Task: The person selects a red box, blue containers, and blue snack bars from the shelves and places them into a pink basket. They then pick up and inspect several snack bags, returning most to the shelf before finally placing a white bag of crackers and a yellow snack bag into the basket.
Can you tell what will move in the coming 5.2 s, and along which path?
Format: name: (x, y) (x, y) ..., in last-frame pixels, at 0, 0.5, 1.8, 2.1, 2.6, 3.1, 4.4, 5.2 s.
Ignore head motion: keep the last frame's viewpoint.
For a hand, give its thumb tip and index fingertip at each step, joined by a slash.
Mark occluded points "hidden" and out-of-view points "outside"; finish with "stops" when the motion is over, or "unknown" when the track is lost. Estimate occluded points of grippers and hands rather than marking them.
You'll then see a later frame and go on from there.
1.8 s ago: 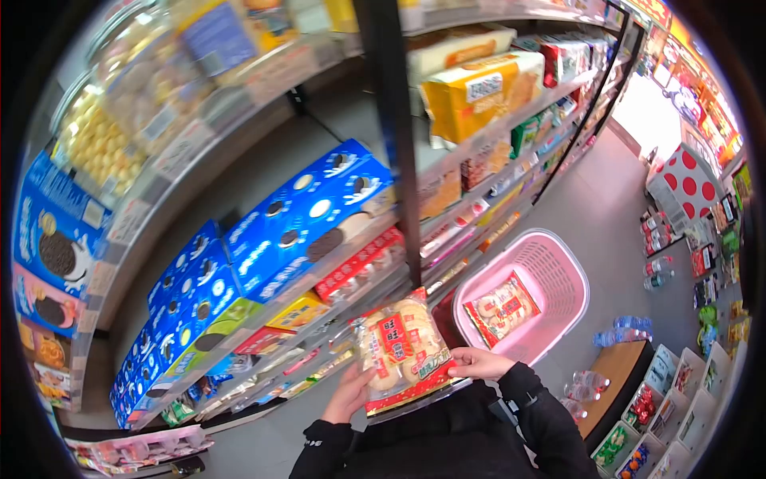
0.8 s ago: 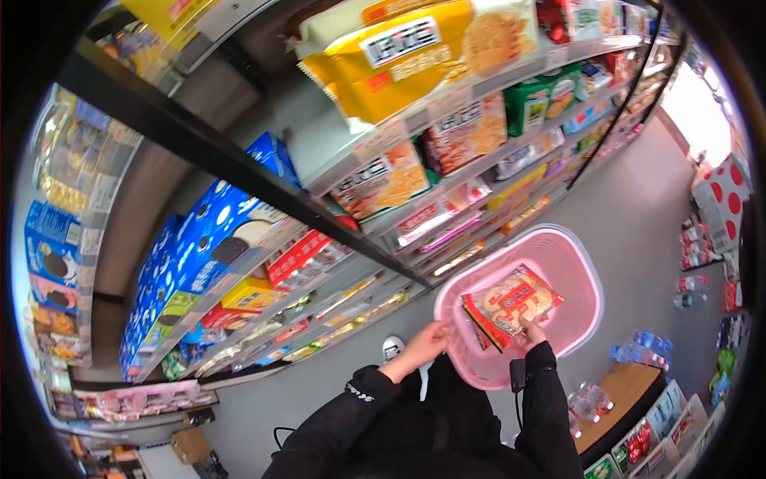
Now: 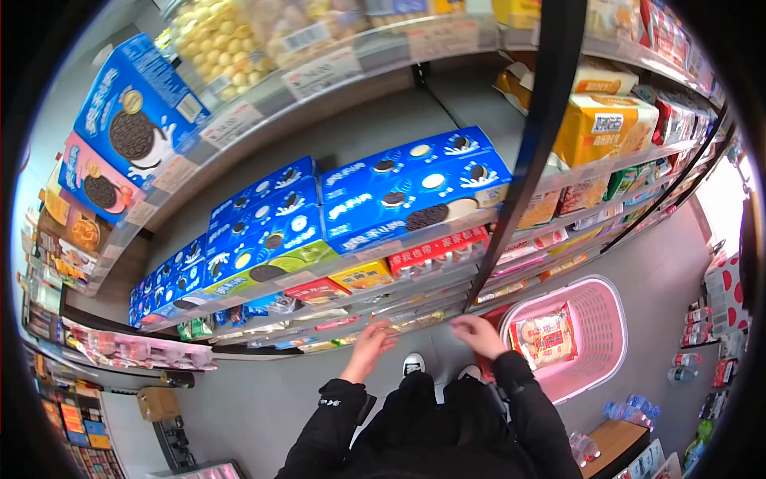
yellow and green snack bag: hidden hidden (565, 358) (560, 337) (543, 337) stops
white soda cracker bag: hidden hidden hidden hidden hidden hidden (376, 349) (558, 371)
left hand: (385, 332)/(388, 323) (335, 344)/(342, 336) (547, 359)/(544, 343) (543, 353)/(540, 328) (463, 368)/(462, 354) (347, 356)/(352, 347) (342, 364)/(350, 358) (536, 367)/(532, 350)
right hand: (454, 333)/(453, 325) (386, 286)/(394, 275) (565, 382)/(563, 370) (552, 354)/(552, 348) (526, 361)/(527, 361) (388, 341)/(390, 329) (411, 380)/(413, 381) (572, 392)/(571, 376)

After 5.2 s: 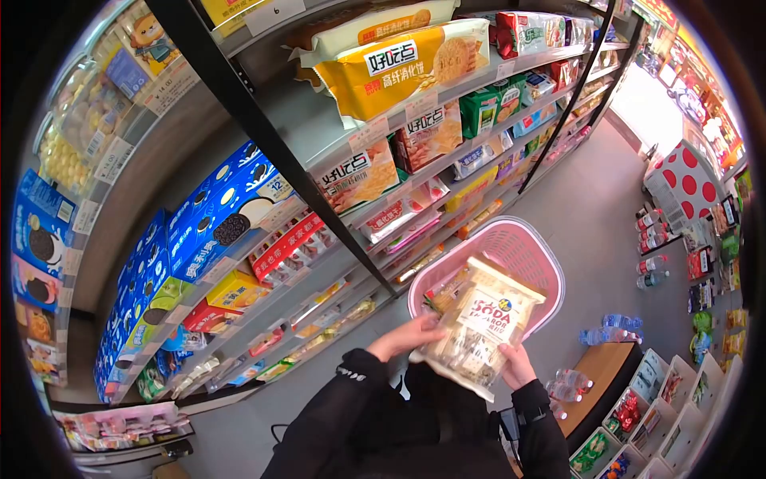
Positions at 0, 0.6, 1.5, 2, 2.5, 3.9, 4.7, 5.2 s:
white soda cracker bag: (481, 327) (475, 294) (501, 287) (501, 287) (501, 287) (501, 287) (501, 287) hidden
white soda cracker bag: hidden hidden hidden hidden (236, 365) (439, 332) (470, 290) (464, 298)
left hand: (444, 332)/(441, 315) (376, 351)/(376, 341) (244, 368)/(249, 360) (195, 381)/(197, 375) (195, 386)/(206, 382) (416, 352)/(415, 330) (452, 327)/(453, 311) (409, 348)/(412, 335)
right hand: (500, 346)/(497, 329) (477, 314)/(480, 303) (361, 335)/(362, 322) (212, 364)/(213, 350) (229, 356)/(235, 354) (466, 356)/(460, 337) (472, 315)/(478, 305) (461, 346)/(463, 344)

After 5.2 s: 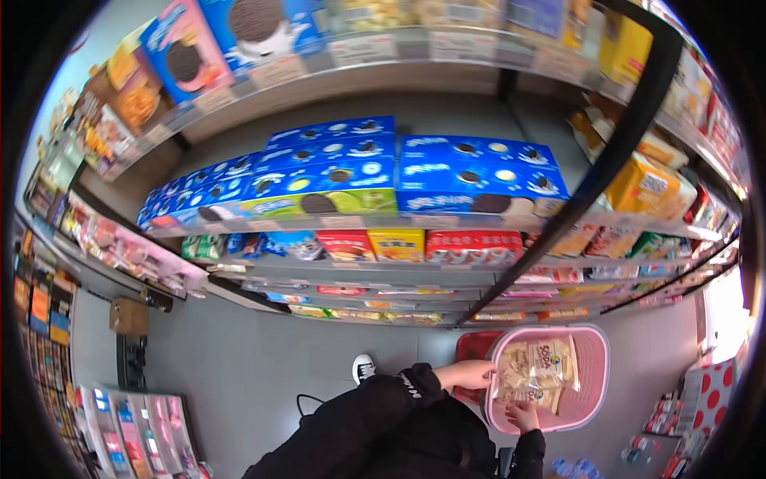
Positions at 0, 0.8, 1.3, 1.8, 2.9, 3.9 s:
white soda cracker bag: hidden hidden hidden (199, 264) (314, 322) (595, 400)
left hand: (490, 383)/(495, 374) (260, 303)/(264, 292) (220, 333)/(223, 326) (212, 310)/(227, 308) (306, 342)/(315, 333) (554, 406)/(572, 376)
right hand: (509, 405)/(509, 405) (282, 310)/(286, 299) (235, 269)/(247, 267) (262, 277)/(266, 282) (352, 358)/(351, 348) (546, 417)/(554, 411)

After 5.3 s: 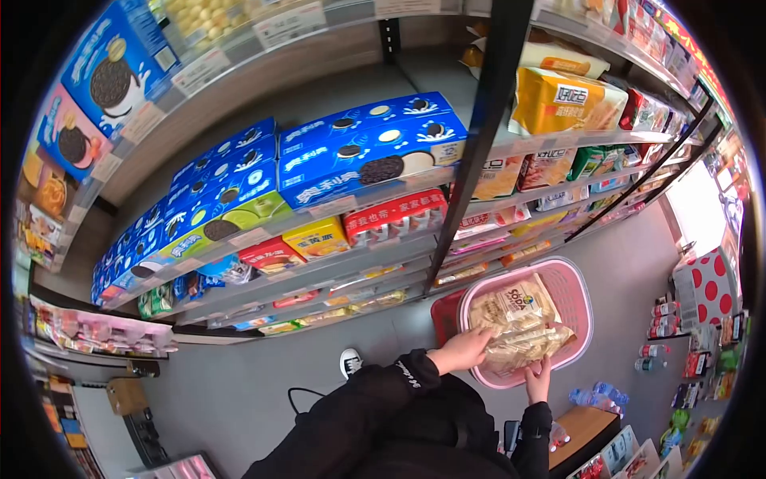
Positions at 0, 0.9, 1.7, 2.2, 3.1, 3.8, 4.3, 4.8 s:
orange and white wafer pack: hidden hidden hidden hidden (363, 330) (307, 348) (290, 346) (228, 338)
left hand: (482, 353)/(491, 327) (291, 341)/(294, 323) (276, 352)/(274, 339) (304, 356)/(298, 344) (323, 339)/(334, 341) (269, 375)/(277, 369) (258, 370)/(261, 362) (200, 353)/(203, 348)
right hand: (527, 366)/(546, 352) (443, 350)/(462, 337) (388, 277)/(395, 269) (398, 268)/(402, 263) (406, 317)/(409, 318) (349, 318)/(345, 308) (332, 327)/(328, 316) (262, 333)/(265, 327)

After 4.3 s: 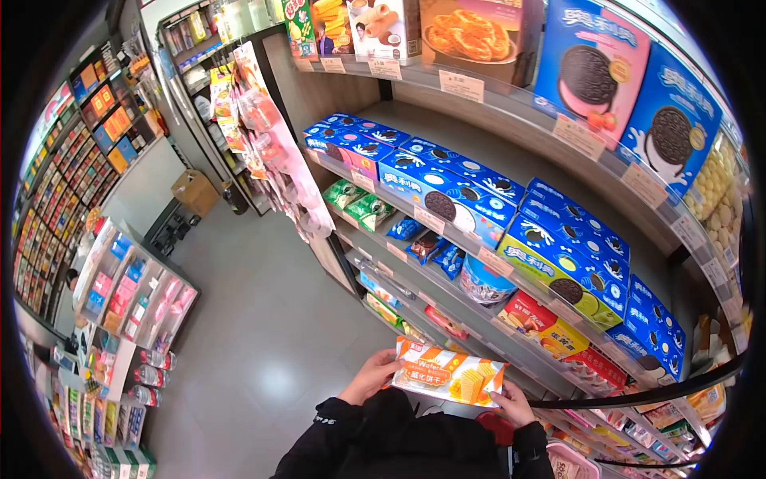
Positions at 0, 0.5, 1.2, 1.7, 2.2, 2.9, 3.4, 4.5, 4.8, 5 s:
orange and white wafer pack: (448, 372) (396, 305) (388, 261) hidden hidden hidden hidden hidden hidden hidden
left hand: (403, 361)/(404, 354) (359, 290)/(360, 286) (370, 243)/(374, 238) (365, 238)/(368, 233) (360, 237)/(361, 235) (379, 312)/(385, 311) (368, 328)/(374, 326) (368, 348)/(375, 343) (374, 349)/(381, 344) (383, 346)/(390, 343)
right hand: (493, 393)/(492, 380) (438, 341)/(438, 336) (428, 283)/(434, 275) (408, 277)/(411, 279) (406, 279)/(412, 277) (450, 348)/(458, 349) (457, 338)/(466, 338) (455, 332)/(456, 328) (467, 336)/(467, 332) (468, 351)/(469, 344)

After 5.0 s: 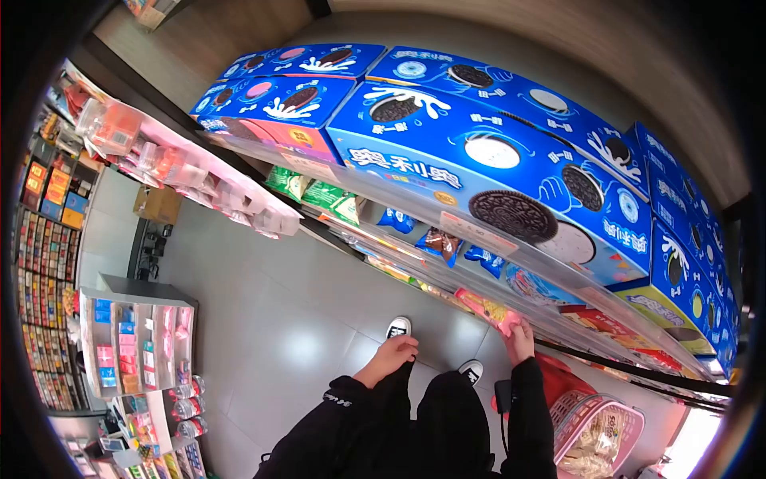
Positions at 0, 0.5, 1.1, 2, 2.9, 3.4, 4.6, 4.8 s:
pink sesame cracker pack: (488, 310) (470, 359) (490, 293) hidden hidden hidden (478, 282) (478, 282)
clear tray of sesame candy: hidden hidden hidden hidden hidden (416, 283) (532, 389) (574, 375)
left hand: (411, 351)/(418, 344) (435, 362)/(441, 353) (462, 275)/(458, 269) (396, 325)/(404, 313) (349, 316)/(353, 307) (358, 281)/(364, 283) (463, 412)/(467, 399) (524, 392)/(524, 379)
right hand: (511, 326)/(510, 317) (504, 378)/(499, 371) (523, 299)/(526, 292) (456, 336)/(458, 328) (427, 265)/(431, 263) (449, 308)/(451, 303) (560, 428)/(555, 413) (592, 409)/(586, 406)

